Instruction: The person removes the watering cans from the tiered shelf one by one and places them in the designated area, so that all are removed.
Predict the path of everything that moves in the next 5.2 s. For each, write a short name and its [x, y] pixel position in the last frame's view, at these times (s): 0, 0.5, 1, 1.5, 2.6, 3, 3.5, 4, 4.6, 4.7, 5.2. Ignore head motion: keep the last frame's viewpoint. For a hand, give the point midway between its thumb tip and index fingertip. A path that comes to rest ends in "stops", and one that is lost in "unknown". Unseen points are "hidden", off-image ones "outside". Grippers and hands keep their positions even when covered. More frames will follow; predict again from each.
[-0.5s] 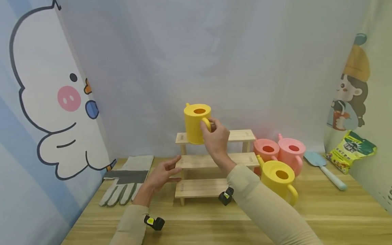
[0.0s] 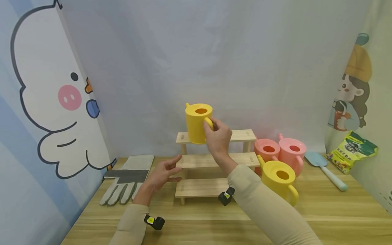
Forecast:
yellow watering can: [199, 124] [199, 124] [200, 124] [214, 124] [284, 133] [298, 140] [314, 154] [317, 171] [313, 181] [313, 182] [311, 185]
right hand: [203, 120] [203, 121] [205, 120] [219, 121] [289, 131] [304, 139] [321, 153] [323, 171] [318, 180] [317, 180] [314, 183]

